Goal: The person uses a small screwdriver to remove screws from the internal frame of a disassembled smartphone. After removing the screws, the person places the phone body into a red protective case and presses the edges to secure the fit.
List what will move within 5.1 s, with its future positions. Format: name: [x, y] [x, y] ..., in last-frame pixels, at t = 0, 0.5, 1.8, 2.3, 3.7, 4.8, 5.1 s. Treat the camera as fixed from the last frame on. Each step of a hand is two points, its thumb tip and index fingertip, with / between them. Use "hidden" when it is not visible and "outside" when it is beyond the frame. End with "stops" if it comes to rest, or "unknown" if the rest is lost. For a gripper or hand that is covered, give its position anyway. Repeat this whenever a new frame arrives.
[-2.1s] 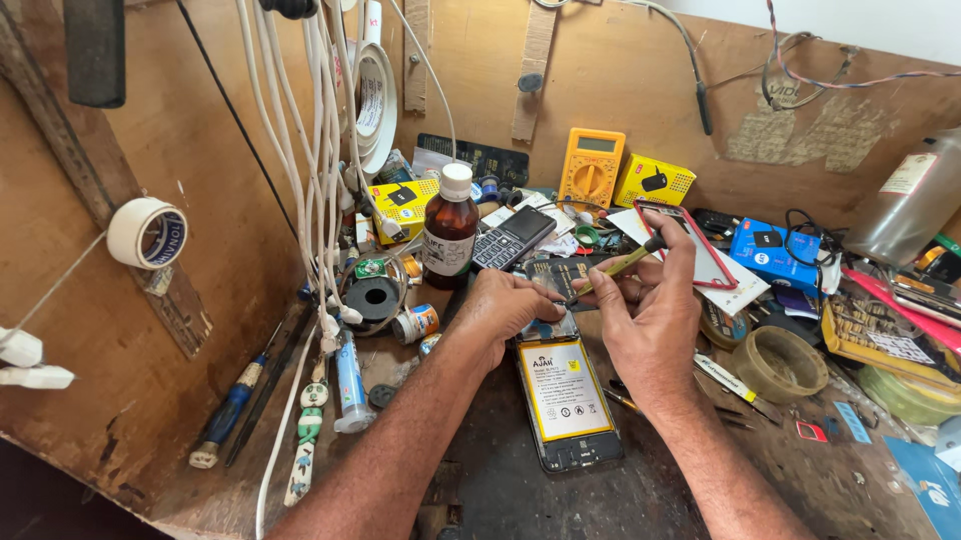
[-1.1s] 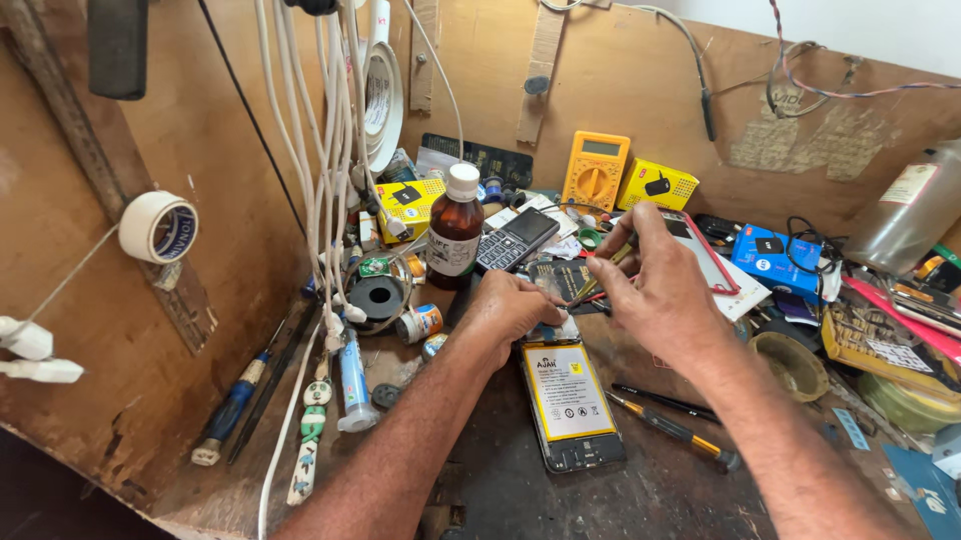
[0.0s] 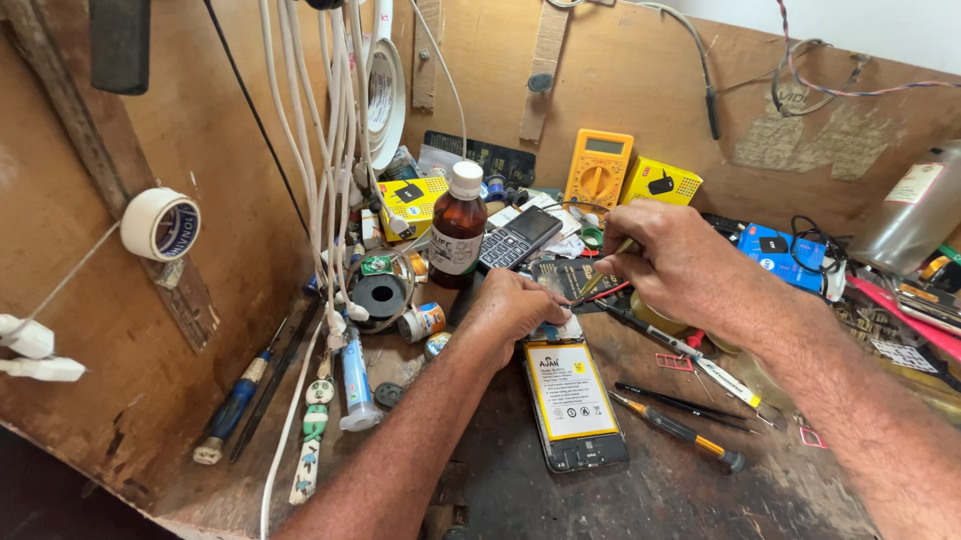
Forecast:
right hand: [603, 268]/[619, 256] [609, 279]/[597, 255] [594, 262]/[609, 239] [587, 268]/[606, 242] [594, 266]/[624, 243] [587, 259]/[619, 242] [592, 262]/[616, 245]

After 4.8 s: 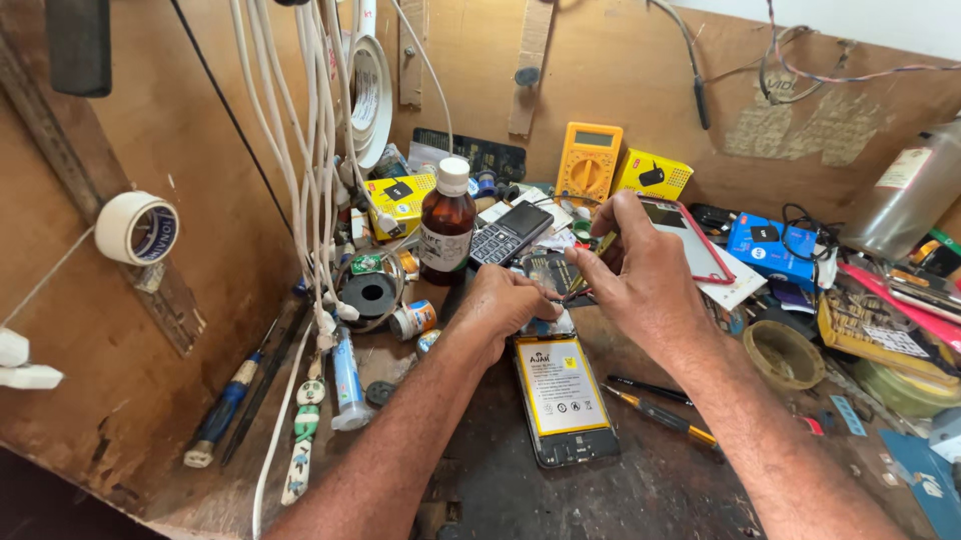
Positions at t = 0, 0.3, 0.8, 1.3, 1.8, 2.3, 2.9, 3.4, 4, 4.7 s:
right hand: [574, 251]/[604, 233] [578, 254]/[602, 236] [596, 260]/[614, 239] [598, 262]/[618, 240] [577, 262]/[598, 235] stops

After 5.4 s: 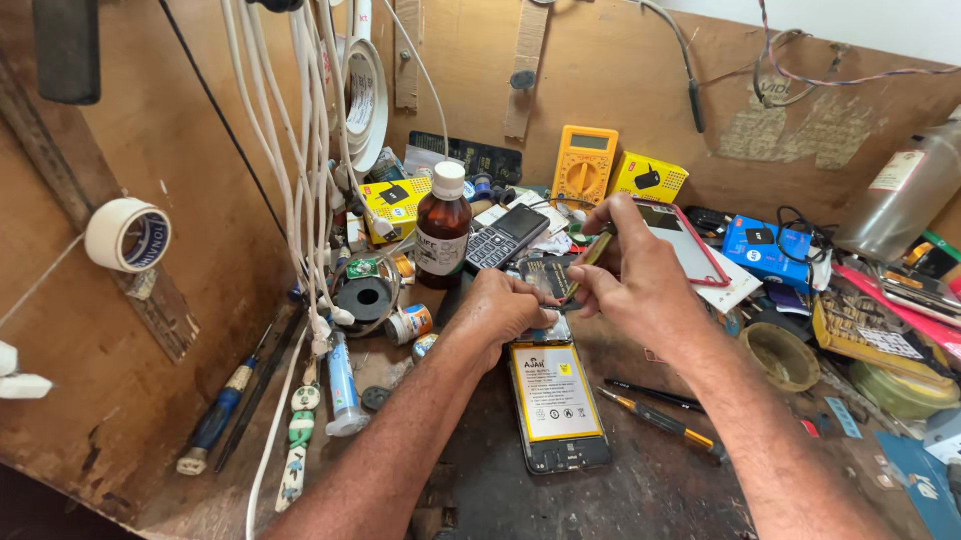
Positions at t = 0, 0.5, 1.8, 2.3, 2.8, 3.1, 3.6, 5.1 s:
opened smartphone with yellow-edged battery: [554, 393] [554, 395] [547, 375] [562, 384] [569, 390] [569, 392] [568, 394] [577, 372]
small yellow-green screwdriver with black cap: [590, 260] [594, 259] [711, 352] [710, 358] [710, 360] [708, 364] [689, 325] [653, 327]
left hand: [555, 320]/[556, 308] [554, 321]/[555, 310] [549, 311]/[539, 291] [566, 321]/[540, 300] [570, 324]/[569, 307] [551, 287]/[567, 303] [554, 293]/[567, 304] [573, 337]/[576, 315]
right hand: [571, 265]/[590, 233] [569, 262]/[595, 236] [675, 375]/[701, 370] [677, 369]/[700, 362] [675, 370]/[703, 362] [677, 369]/[703, 372] [661, 326]/[650, 326] [622, 322]/[625, 325]

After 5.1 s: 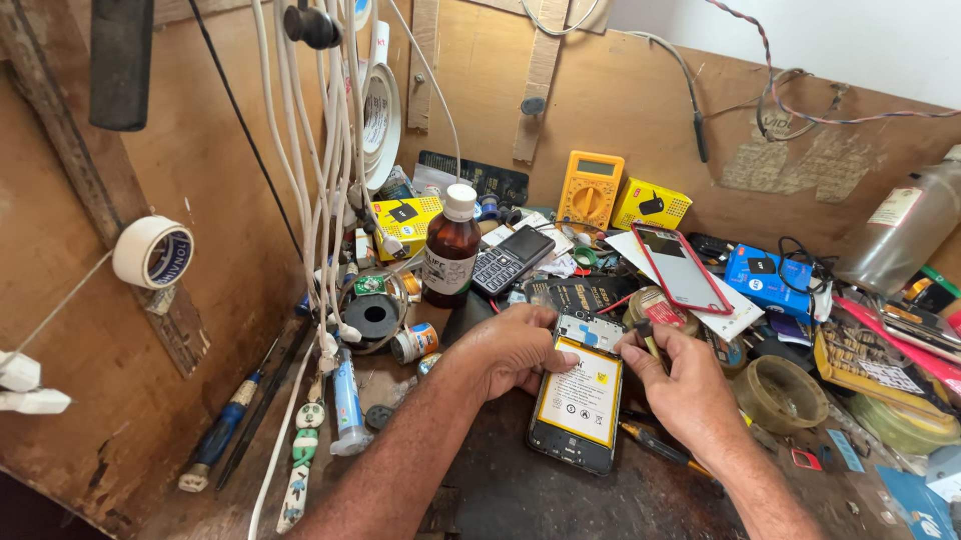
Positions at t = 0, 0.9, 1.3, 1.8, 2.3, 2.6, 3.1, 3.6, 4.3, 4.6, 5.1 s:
opened smartphone with yellow-edged battery: [580, 395] [580, 395] [579, 395] [576, 390] [557, 374] stops
small yellow-green screwdriver with black cap: [656, 353] [661, 351] [659, 351] [674, 349] [688, 296] [641, 283] [653, 297] [639, 309] [634, 311] [626, 313] [623, 306]
left hand: [576, 359]/[578, 337] [571, 358]/[569, 333] [571, 360]/[568, 333] [576, 353]/[573, 336] [565, 330]/[555, 321] [559, 332]/[551, 316] [558, 327]/[548, 302] [555, 330]/[544, 303] [554, 330]/[546, 304] [556, 329]/[546, 305] [556, 330]/[534, 300]
right hand: [625, 346]/[628, 349] [626, 347]/[623, 351] [620, 350]/[621, 350] [641, 335]/[637, 336] [664, 286]/[641, 289] [645, 276]/[644, 268] [640, 297]/[685, 245] [626, 312]/[655, 261] [627, 315]/[652, 266] [608, 307]/[638, 289] [605, 306]/[624, 274]

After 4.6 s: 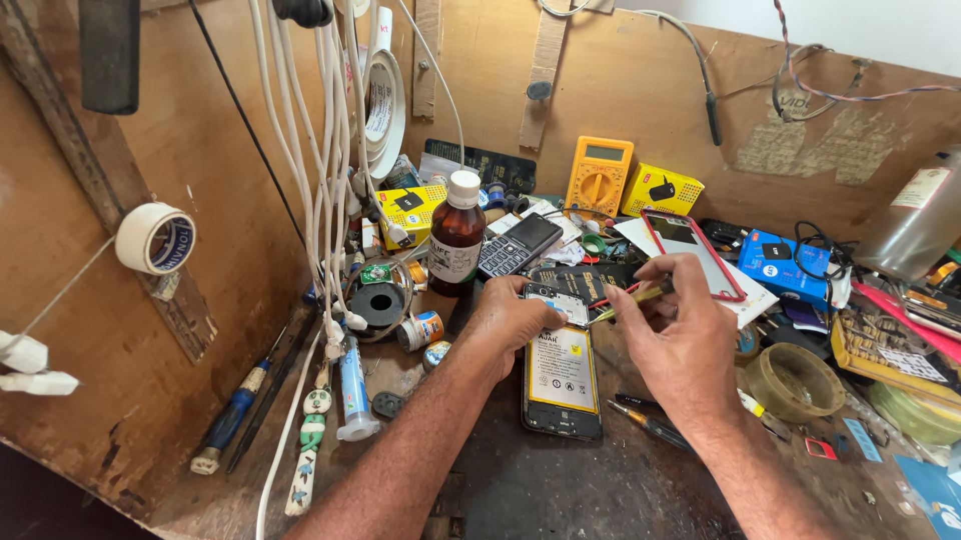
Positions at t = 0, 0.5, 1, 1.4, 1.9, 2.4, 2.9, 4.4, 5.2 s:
small yellow-green screwdriver with black cap: [634, 300] [631, 292] [633, 287] [637, 287] [639, 287] [634, 292] [633, 293] [731, 358] [705, 357]
round gold tin with red label: [665, 302] [665, 302] [665, 302] [665, 302] [665, 302] [665, 302] [665, 302] [665, 302] [658, 281]
right hand: [616, 294]/[646, 276] [612, 293]/[631, 260] [613, 292]/[640, 271] [607, 284]/[644, 263] [612, 288]/[644, 273] [603, 290]/[644, 277] [610, 293]/[647, 277] [706, 365]/[700, 358] [687, 361]/[674, 330]

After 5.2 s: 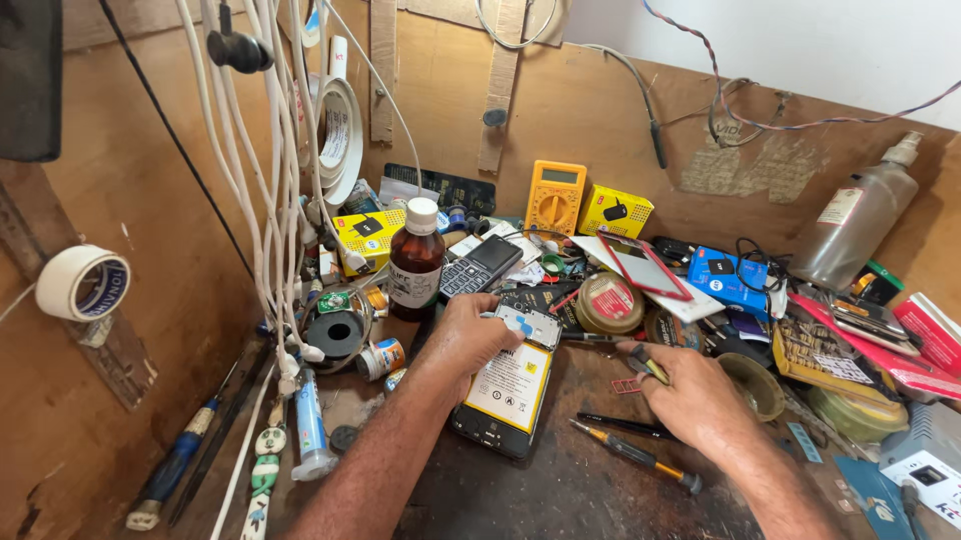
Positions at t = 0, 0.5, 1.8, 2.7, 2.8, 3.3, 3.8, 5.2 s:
opened smartphone with yellow-edged battery: [508, 381] [510, 381] [509, 381] [510, 382] [510, 383] [512, 380] [499, 368] [556, 392]
small yellow-green screwdriver with black cap: [658, 372] [656, 357] [726, 333] [705, 352] [689, 374] [671, 388] [714, 363] [708, 337]
orange and black screwdriver: [635, 453] [635, 453] [635, 453] [635, 453] [635, 453] [644, 410] [698, 416] [662, 408]
black tweezers: [629, 424] [629, 424] [629, 424] [629, 424] [629, 424] [639, 393] [693, 367] [670, 397]
yellow and white utility knife: hidden hidden [696, 369] [673, 381] [664, 378] stops
left hand: [521, 335]/[510, 304] [521, 336]/[505, 302] [520, 337]/[509, 305] [524, 338]/[511, 304] [523, 338]/[508, 303] [521, 337]/[505, 304] [515, 323]/[511, 301] [553, 349]/[549, 336]
right hand: [642, 377]/[629, 347] [641, 364]/[637, 341] [686, 352]/[704, 350] [655, 368]/[672, 358] [642, 407]/[662, 393] [650, 418]/[669, 410] [667, 385]/[689, 378] [693, 348]/[700, 333]

